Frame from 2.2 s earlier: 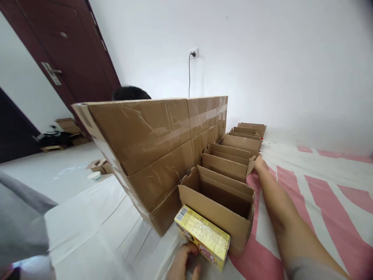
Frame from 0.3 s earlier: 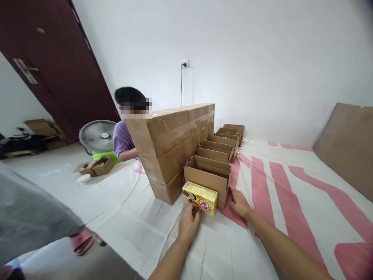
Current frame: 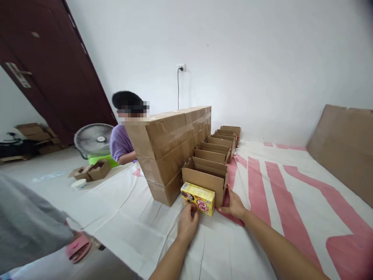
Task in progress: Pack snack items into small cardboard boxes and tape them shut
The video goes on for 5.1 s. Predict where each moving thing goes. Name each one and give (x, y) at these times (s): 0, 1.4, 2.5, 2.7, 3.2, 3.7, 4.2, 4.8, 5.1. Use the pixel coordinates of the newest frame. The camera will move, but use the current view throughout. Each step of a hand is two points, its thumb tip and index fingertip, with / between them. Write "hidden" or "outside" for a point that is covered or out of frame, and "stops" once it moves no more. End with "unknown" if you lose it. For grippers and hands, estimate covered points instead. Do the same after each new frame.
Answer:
small taped cardboard box: hidden hidden (105, 171) (105, 171) (105, 171) (139, 218) (154, 227) (243, 265) (258, 275)
left hand: (196, 212)/(197, 210) (197, 210)/(196, 211) (198, 214)/(197, 205) (198, 214)/(198, 205) (202, 221)/(199, 206) (131, 210)/(133, 201) (138, 214)/(134, 209) (210, 256)/(209, 236) (221, 255)/(221, 236)

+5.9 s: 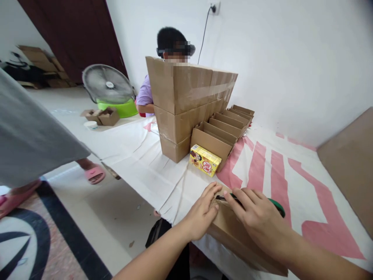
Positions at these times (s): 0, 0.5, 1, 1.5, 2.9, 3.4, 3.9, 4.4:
small taped cardboard box: (239, 233) (236, 231) (238, 227) (241, 228) (240, 227) (243, 226) stops
green utility knife: (256, 202) (263, 209) (283, 223) (299, 232) (311, 279) stops
right hand: (241, 206)/(226, 195) (246, 213)/(231, 200) (260, 224)/(245, 210) (273, 230)/(256, 217) (249, 224)/(236, 219) (295, 268)/(290, 279) outside outside

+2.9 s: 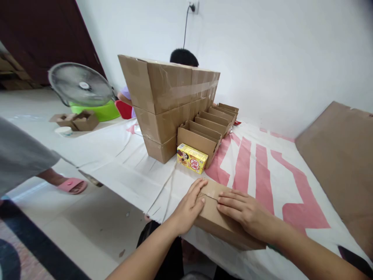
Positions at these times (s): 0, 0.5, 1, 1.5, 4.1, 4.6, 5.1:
small taped cardboard box: (224, 215) (228, 215) (228, 213) (229, 215) (254, 239) stops
left hand: (204, 198)/(206, 182) (204, 198)/(207, 182) (204, 197)/(207, 183) (204, 202)/(201, 184) (230, 267)/(228, 249) (238, 260)/(229, 253) (216, 232)/(213, 229)
right hand: (231, 211)/(220, 208) (270, 243)/(266, 253) (266, 277)/(257, 272) (268, 273)/(260, 275) unknown

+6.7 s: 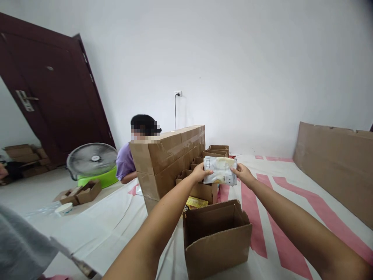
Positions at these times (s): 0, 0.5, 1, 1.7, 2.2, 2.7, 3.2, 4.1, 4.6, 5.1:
small taped cardboard box: (217, 237) (217, 237) (214, 239) (213, 234) (226, 232) (228, 224) (230, 222) (229, 226) (225, 228) (236, 232)
white and yellow snack pouch: (220, 170) (242, 175) outside outside outside outside outside outside outside outside
left hand: (213, 166)/(213, 165) (223, 177)/(220, 166) (194, 240)/(201, 245) (197, 243)/(204, 237) (184, 264)/(187, 252) (189, 244)/(190, 228) (190, 237)/(193, 231) (188, 240)/(193, 232) (185, 246)/(188, 226) (203, 263)/(197, 230)
right hand: (228, 169)/(231, 167) (249, 175)/(246, 169) outside/(273, 262) outside/(246, 273) (243, 263)/(244, 237) (249, 260)/(250, 249) (248, 260)/(253, 250) (244, 263)/(247, 248) (250, 268)/(254, 253) (264, 279)/outside

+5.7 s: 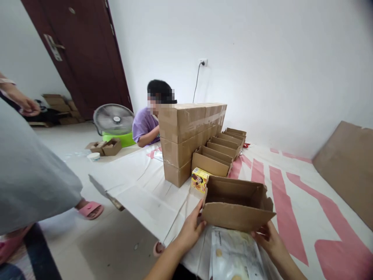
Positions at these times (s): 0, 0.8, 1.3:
small taped cardboard box: (236, 206) (191, 196) (197, 200)
left hand: (205, 223)/(204, 201) (181, 209)/(173, 199) (181, 209)/(176, 200)
right hand: (251, 227)/(253, 218) (222, 184)/(230, 163) (219, 179)/(231, 161)

